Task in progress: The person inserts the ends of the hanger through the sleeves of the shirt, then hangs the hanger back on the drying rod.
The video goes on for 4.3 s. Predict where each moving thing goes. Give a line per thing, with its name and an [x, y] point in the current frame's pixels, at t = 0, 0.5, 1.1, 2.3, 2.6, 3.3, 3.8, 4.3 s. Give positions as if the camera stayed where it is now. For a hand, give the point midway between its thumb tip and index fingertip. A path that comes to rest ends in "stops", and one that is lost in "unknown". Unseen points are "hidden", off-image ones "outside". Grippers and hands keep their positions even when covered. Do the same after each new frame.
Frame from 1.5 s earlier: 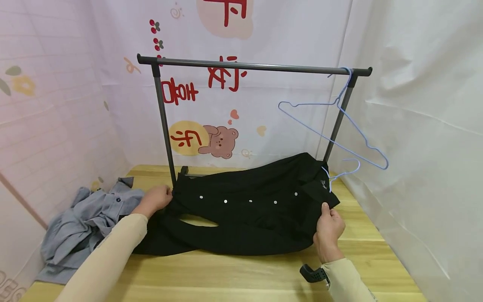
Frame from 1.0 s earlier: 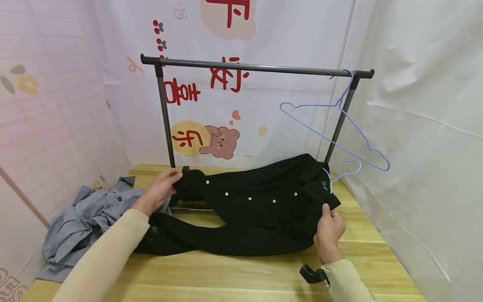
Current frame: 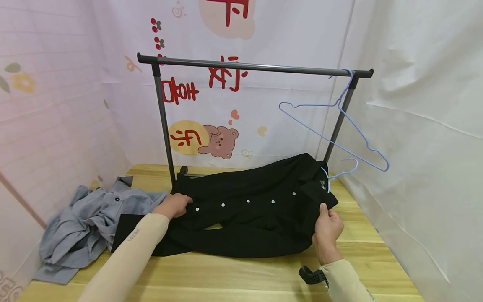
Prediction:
black button-up shirt: [259, 204] [258, 204] [257, 204] [258, 205] [258, 205] [270, 186] [284, 172] [301, 169]
blue wire hanger: [330, 180] [326, 177] [322, 174] [325, 177] [322, 176] [313, 135] [324, 98] [334, 90]
left hand: [188, 206] [177, 181] [165, 150] [166, 155] stops
right hand: [323, 211] [319, 210] [315, 207] [318, 211] [317, 209] [326, 173] [346, 133] [358, 119]

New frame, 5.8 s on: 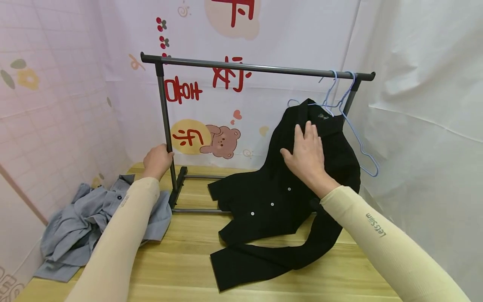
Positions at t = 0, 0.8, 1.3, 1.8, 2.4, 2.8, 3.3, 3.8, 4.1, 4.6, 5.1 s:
grey-blue button-up shirt: [93, 221] [93, 221] [116, 223] [127, 232] [175, 209] [228, 193] [234, 214] [228, 216] stops
left hand: [170, 155] [129, 177] [108, 202] [135, 209] [195, 190] [234, 196] [231, 222] [216, 191] [221, 194] [223, 198] [221, 186]
right hand: [292, 136] [210, 203] [172, 223] [161, 228] [187, 196] [235, 197] [276, 195] [252, 186] [255, 187] [255, 193] [251, 183]

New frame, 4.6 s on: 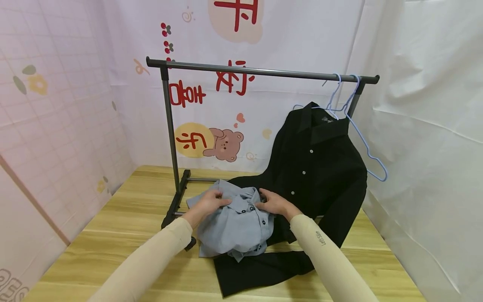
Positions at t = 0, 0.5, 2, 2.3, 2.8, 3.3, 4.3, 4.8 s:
left hand: [227, 202] [225, 189] unknown
right hand: [258, 196] [255, 186] [267, 208] [265, 200] [268, 193] [277, 202] [381, 143] [365, 141]

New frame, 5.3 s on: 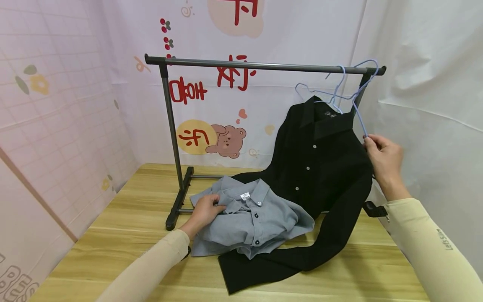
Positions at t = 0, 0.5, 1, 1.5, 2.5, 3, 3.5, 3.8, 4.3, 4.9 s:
blue wire hanger: [352, 101] [373, 110] [387, 142] [416, 154] [294, 182] [301, 180] [287, 189] [272, 182] [242, 180] [247, 180]
left hand: [221, 208] [220, 208] [221, 208] [220, 208] [221, 185] [216, 177] [221, 186] [224, 189] [235, 189] [245, 191]
right hand: [367, 137] [373, 154] [382, 186] [396, 201] [329, 213] [334, 211] [324, 212] [309, 200] [273, 195] [247, 195]

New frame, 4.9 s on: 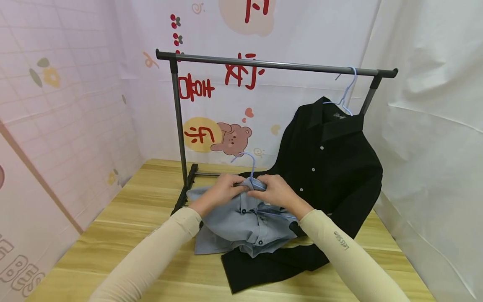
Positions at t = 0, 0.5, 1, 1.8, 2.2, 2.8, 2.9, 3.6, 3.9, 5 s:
grey-blue button-up shirt: [245, 219] [244, 218] [244, 218] [244, 217] [245, 214] [243, 214] [243, 214] [240, 212] stops
blue wire hanger: [252, 180] [261, 184] [266, 186] [272, 185] [280, 179] [283, 179] [283, 180] [284, 179] [285, 178] [288, 179]
left hand: [250, 190] [233, 195] [209, 200] [200, 198] [196, 199] [182, 202] [179, 204] [157, 197] [149, 194] [120, 207]
right hand: [252, 194] [262, 198] [267, 200] [273, 196] [280, 188] [282, 188] [282, 189] [282, 188] [282, 188] [287, 189]

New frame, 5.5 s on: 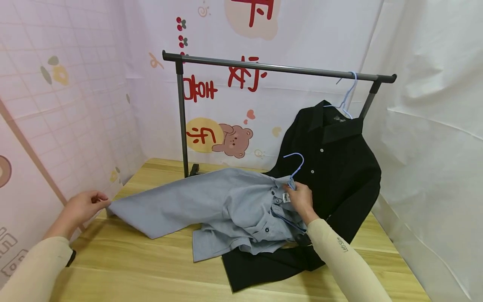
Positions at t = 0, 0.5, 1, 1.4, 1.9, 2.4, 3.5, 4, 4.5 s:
grey-blue button-up shirt: [238, 209] [238, 210] [240, 211] [239, 213] [239, 216] [238, 217] stops
blue wire hanger: [291, 180] [289, 182] [288, 182] [281, 182] [273, 183] [269, 181] [248, 174] [244, 177] [243, 181]
left hand: [107, 202] [151, 190] [199, 186] [226, 172] [246, 186] [245, 184] [231, 178] [227, 181] [225, 187]
right hand: [289, 191] [287, 192] [286, 193] [280, 192] [273, 193] [268, 192] [276, 194] [276, 200] [278, 205]

